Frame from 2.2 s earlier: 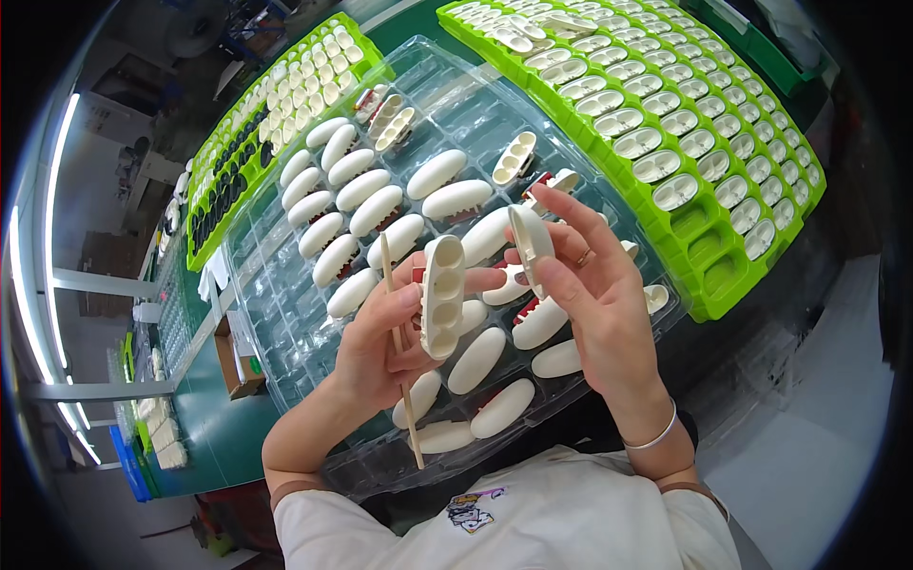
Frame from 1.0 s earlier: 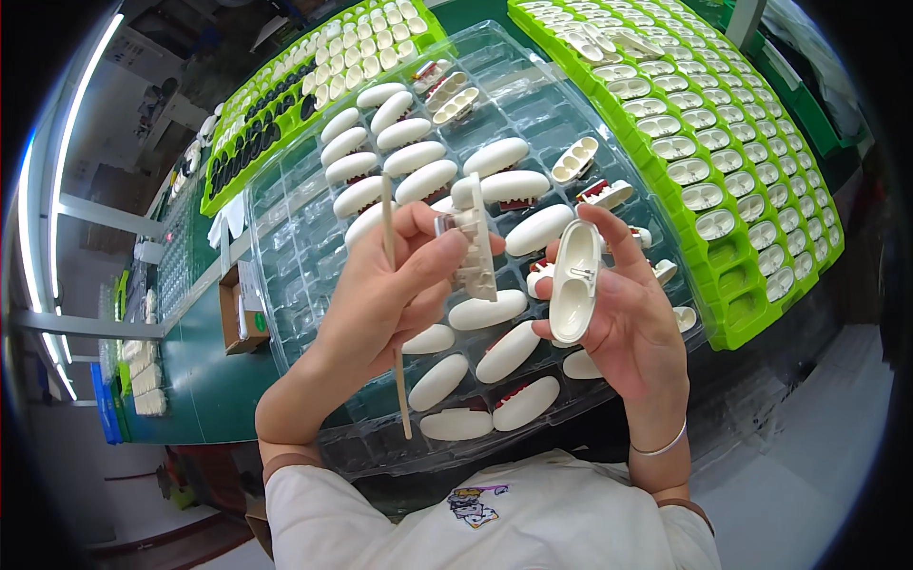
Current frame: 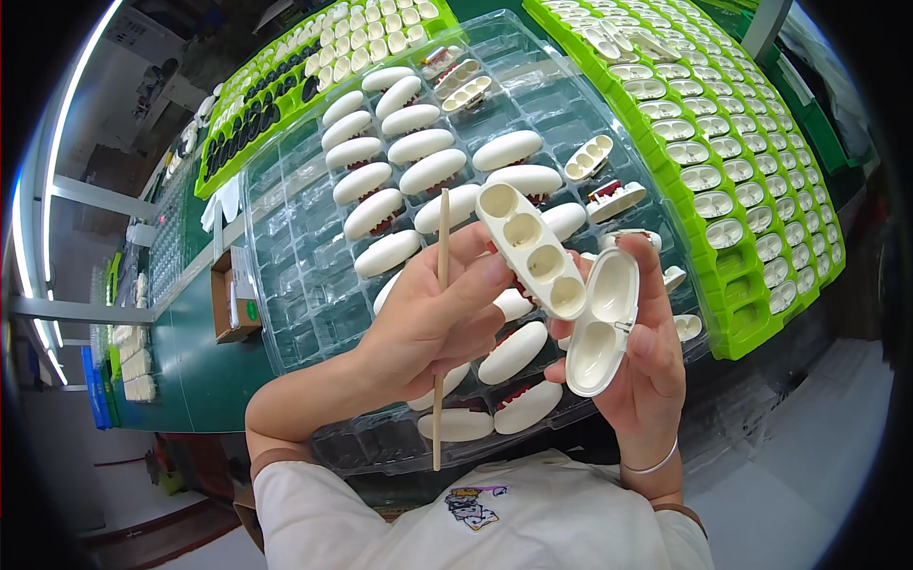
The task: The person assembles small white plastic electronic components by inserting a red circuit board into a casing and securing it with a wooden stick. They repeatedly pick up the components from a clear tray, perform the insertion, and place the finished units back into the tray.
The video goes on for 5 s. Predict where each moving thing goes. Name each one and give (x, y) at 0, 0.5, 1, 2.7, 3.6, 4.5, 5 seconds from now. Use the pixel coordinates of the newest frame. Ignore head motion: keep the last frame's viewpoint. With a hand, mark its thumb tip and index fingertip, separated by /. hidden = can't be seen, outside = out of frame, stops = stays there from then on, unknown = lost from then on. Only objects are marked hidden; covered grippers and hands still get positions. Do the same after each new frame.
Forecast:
thin wooden stick: (441, 328) (451, 335) (451, 336) (451, 319) (448, 315) (437, 287) (444, 337)
white oval case lid: (602, 322) (630, 306) (628, 284) (602, 301) (587, 324) (606, 313) (611, 327)
white casing insert with red circuit board and battery: (529, 251) (530, 274) (534, 291) (521, 317) (536, 296) (547, 278) (551, 314)
left hand: (505, 242)/(536, 241) (523, 314)/(524, 264) (529, 346)/(502, 287) (529, 320)/(520, 312) (498, 244)/(540, 286) (533, 323)/(540, 245) (512, 364)/(538, 299)
right hand: (640, 338)/(618, 223) (620, 311)/(633, 248) (565, 324)/(593, 290) (541, 349)/(553, 309) (583, 291)/(579, 293) (602, 281)/(598, 264) (592, 314)/(584, 274)

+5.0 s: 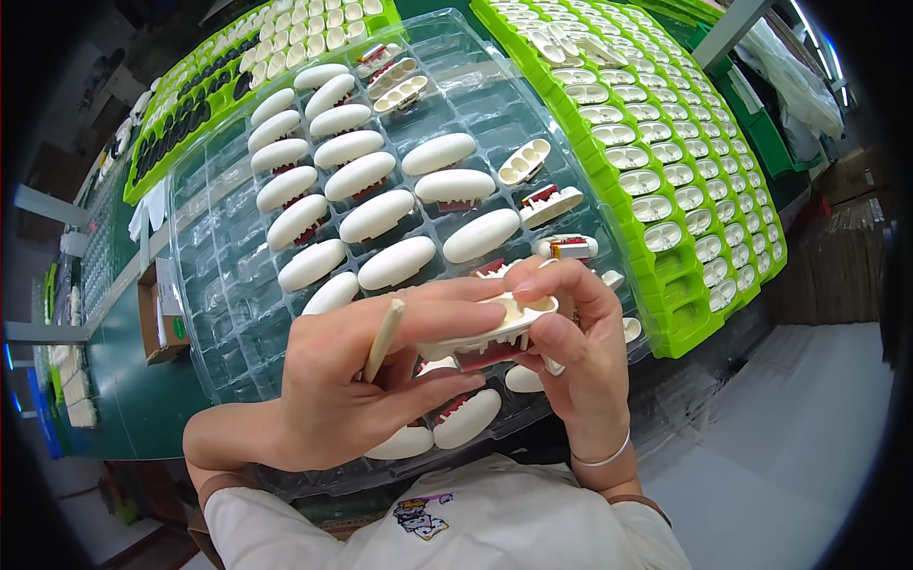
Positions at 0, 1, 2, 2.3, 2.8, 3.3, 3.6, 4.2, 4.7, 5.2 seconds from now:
thin wooden stick: (375, 359) (369, 344) (320, 283) (322, 291) (317, 287) (323, 324) (308, 281) (296, 283) (184, 258) (128, 330)
white oval case lid: (553, 342) (550, 338) (587, 335) stops
white casing insert with red circuit board and battery: (488, 331) (484, 292) (430, 220) (431, 217) (437, 223) (469, 283) (444, 254) (430, 237) (242, 168) (133, 264)
left hand: (449, 383)/(474, 316) (446, 272)/(471, 281) (416, 244)/(407, 230) (407, 238)/(410, 248) (428, 254)/(401, 227) (408, 300)/(405, 301) (414, 300)/(380, 263) (412, 279)/(379, 227) (223, 189)/(201, 175) (130, 282)/(120, 288)
right hand: (533, 329)/(522, 286) (533, 302)/(518, 282) (562, 312)/(553, 286) (560, 310)/(554, 295) (565, 312)/(560, 302) (563, 314)/(561, 301) (566, 311)/(564, 302) (564, 313)/(566, 302) (575, 309)/(579, 300) (575, 303)/(575, 292)

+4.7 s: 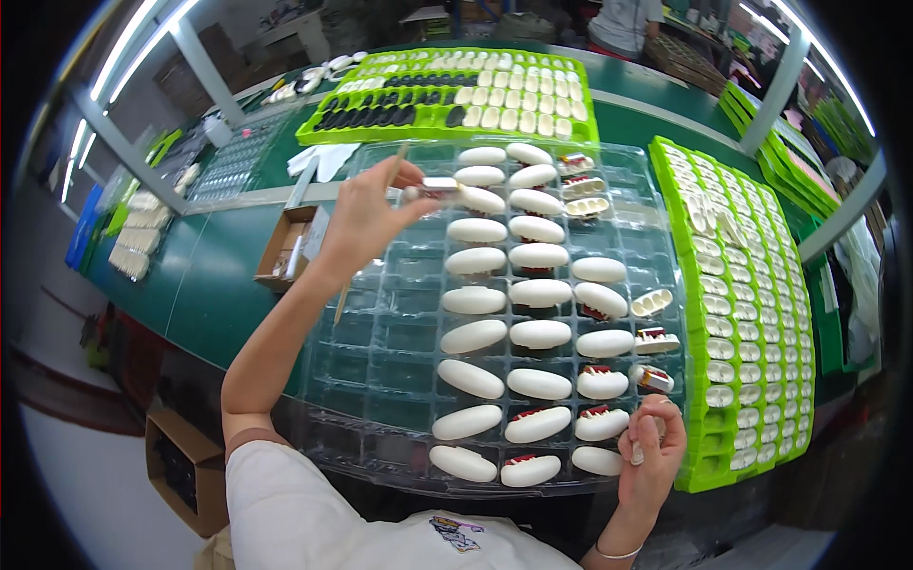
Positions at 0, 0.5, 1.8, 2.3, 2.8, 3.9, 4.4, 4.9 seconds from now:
thin wooden stick: (365, 231) (237, 242) (536, 187) (541, 345) (528, 363) (521, 369) (519, 368) (524, 377)
white oval case lid: (643, 439) (641, 436) (652, 399) (639, 391) (621, 390) (620, 394) (613, 393) (624, 397)
white casing insert with red circuit board and battery: (437, 191) (262, 196) hidden (269, 224) stops
white casing insert with red circuit board and battery: (586, 208) (586, 208) (607, 192) (615, 354) (599, 365) (600, 381) (596, 383) (604, 389)
left hand: (431, 202)/(416, 179) (265, 208)/(251, 204) (600, 200)/(584, 184) (584, 381)/(590, 342) (576, 401)/(575, 370) (580, 404)/(576, 381) (575, 412)/(567, 395) (589, 412)/(581, 394)
right hand: (642, 418)/(647, 413) (643, 414)/(646, 407) (670, 406)/(668, 365) (646, 404)/(658, 355) (614, 404)/(639, 352) (601, 404)/(636, 360) (597, 405)/(612, 355) (609, 404)/(624, 364)

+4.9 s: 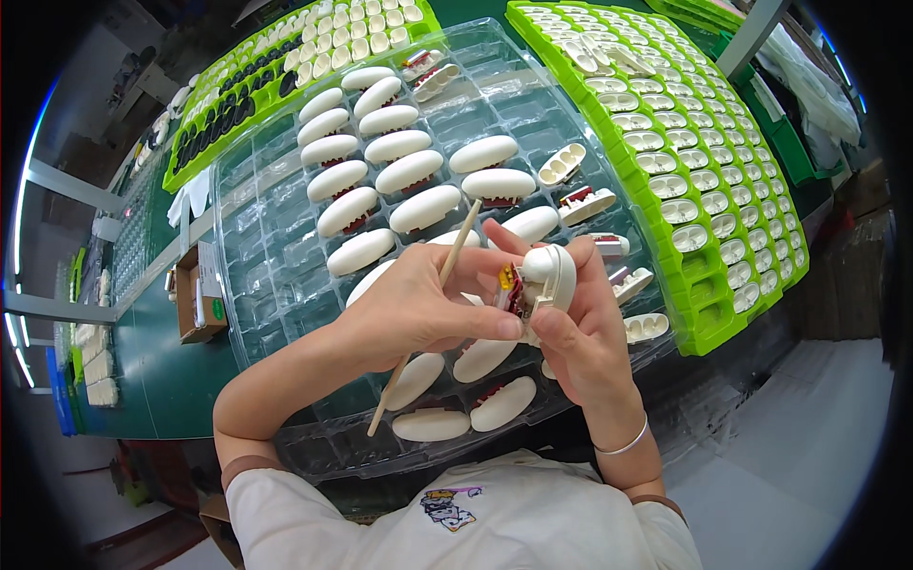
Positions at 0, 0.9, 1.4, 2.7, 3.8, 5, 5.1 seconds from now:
thin wooden stick: (425, 313) (173, 335) (156, 343) (498, 347) (480, 320) (544, 356) (547, 355)
white oval case lid: (556, 289) (594, 273) (582, 272) (577, 279) (579, 279) (653, 299) (654, 303)
white casing insert with red circuit board and battery: (526, 289) (577, 268) (570, 266) (560, 266) (565, 264) (641, 282) (642, 285)
left hand: (520, 323)/(506, 304) (197, 313)/(191, 311) (169, 301)/(161, 303) (511, 335)/(508, 327) (536, 327)/(525, 287) (541, 371)/(538, 360) (543, 371)/(540, 360)
right hand: (535, 308)/(542, 248) (599, 254)/(584, 199) (596, 246)/(568, 206) (589, 256)/(573, 217) (602, 251)/(579, 213) (683, 290)/(694, 225) (685, 296)/(699, 232)

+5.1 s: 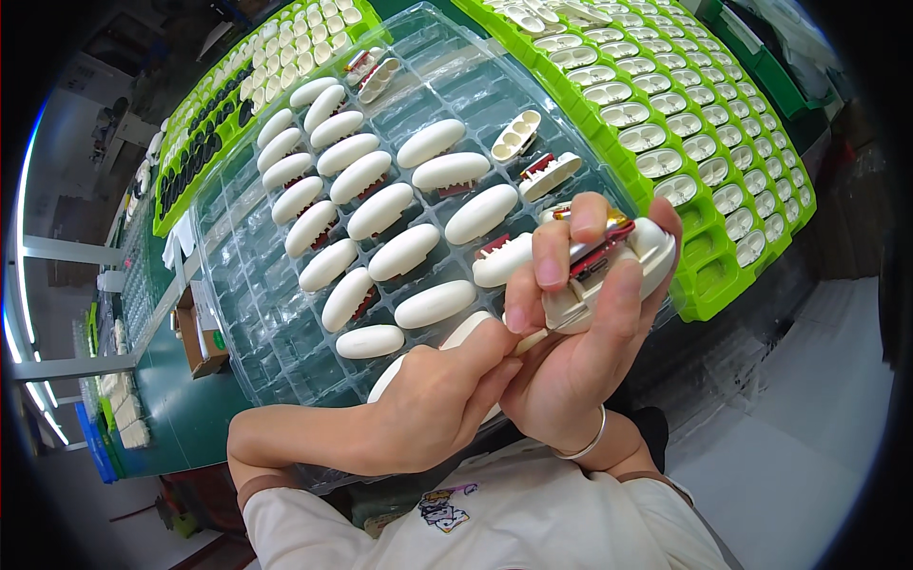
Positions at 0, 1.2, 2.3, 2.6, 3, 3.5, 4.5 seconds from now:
thin wooden stick: (516, 348) (528, 340) (517, 329) (525, 340) (518, 338) (500, 325) (432, 356)
white oval case lid: (618, 282) (595, 308) (580, 291) (591, 304) (575, 303) (557, 287) (571, 298)
white casing insert with red circuit board and battery: (601, 262) (579, 284) (565, 266) (579, 279) (560, 278) (540, 262) (560, 273)
left hand: (514, 366)/(509, 354) (519, 362)/(511, 355) (494, 351)/(512, 314) (502, 362)/(518, 328) (507, 359)/(509, 335) (497, 348)/(488, 330) (479, 352)/(502, 302)
right hand: (654, 270)/(667, 188) (596, 305)/(628, 240) (652, 288)/(620, 201) (658, 319)/(647, 221) (642, 295)/(614, 214) (626, 260)/(575, 199) (632, 317)/(625, 220)

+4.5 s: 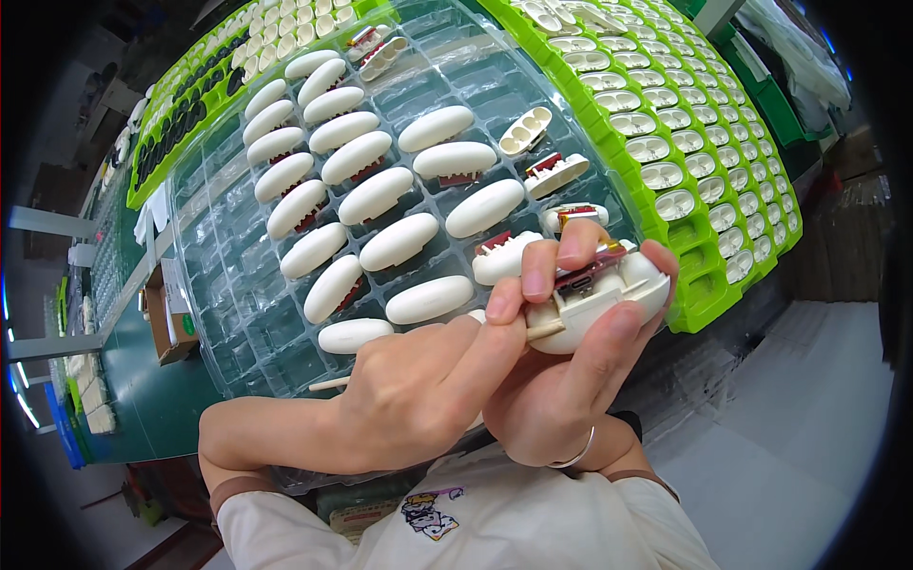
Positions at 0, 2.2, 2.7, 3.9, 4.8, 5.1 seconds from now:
thin wooden stick: (435, 358) (381, 275) (392, 298) (372, 260) (369, 322) (368, 327)
white oval case lid: (602, 308) (566, 258) (564, 258) (520, 282) (558, 268) (549, 266)
white casing insert with red circuit board and battery: (592, 281) (518, 260) (512, 260) (499, 260) (545, 237) (537, 241)
left hand: (483, 355)/(517, 304) (476, 304)/(470, 245) (469, 302)/(470, 242) (450, 280)/(453, 237) (464, 308)/(453, 301) (468, 310)/(456, 319)
right hand: (664, 332)/(661, 234) (504, 312)/(540, 219) (510, 293)/(554, 224) (552, 277)/(508, 224) (548, 280)/(586, 204) (526, 280)/(577, 209)

